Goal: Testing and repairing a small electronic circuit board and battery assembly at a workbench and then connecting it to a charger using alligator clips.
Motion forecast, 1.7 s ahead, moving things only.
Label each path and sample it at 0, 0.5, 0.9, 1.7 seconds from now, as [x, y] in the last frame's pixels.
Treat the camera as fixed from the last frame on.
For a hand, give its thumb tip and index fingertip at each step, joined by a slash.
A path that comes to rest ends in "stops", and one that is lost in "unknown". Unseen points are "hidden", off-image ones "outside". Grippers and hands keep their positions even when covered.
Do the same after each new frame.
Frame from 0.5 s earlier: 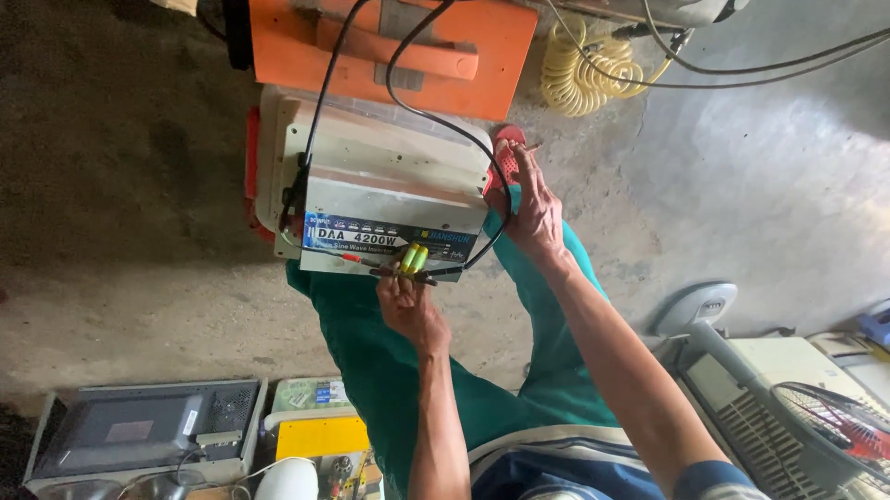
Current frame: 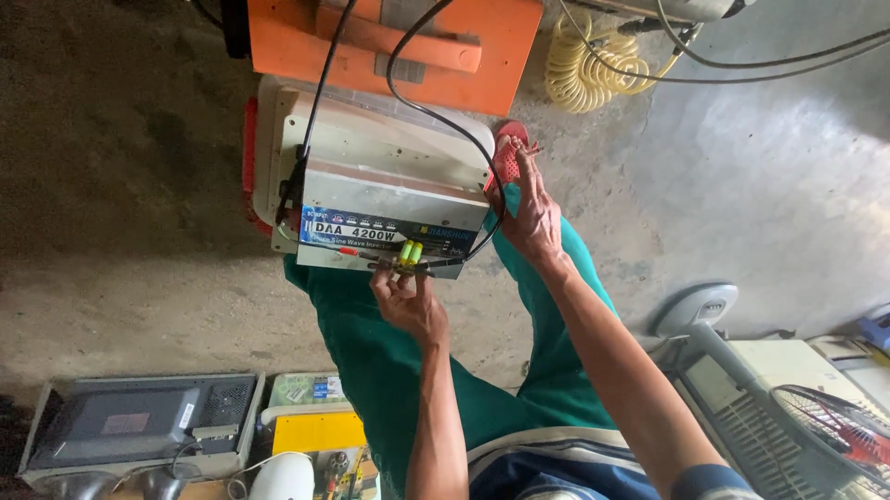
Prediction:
left hand: [421, 261]/[391, 257] [423, 264]/[387, 255] [412, 279]/[382, 270] [350, 354]/[327, 334]
right hand: [491, 192]/[517, 149] [503, 214]/[525, 163] [508, 216]/[519, 161] [541, 326]/[593, 296]

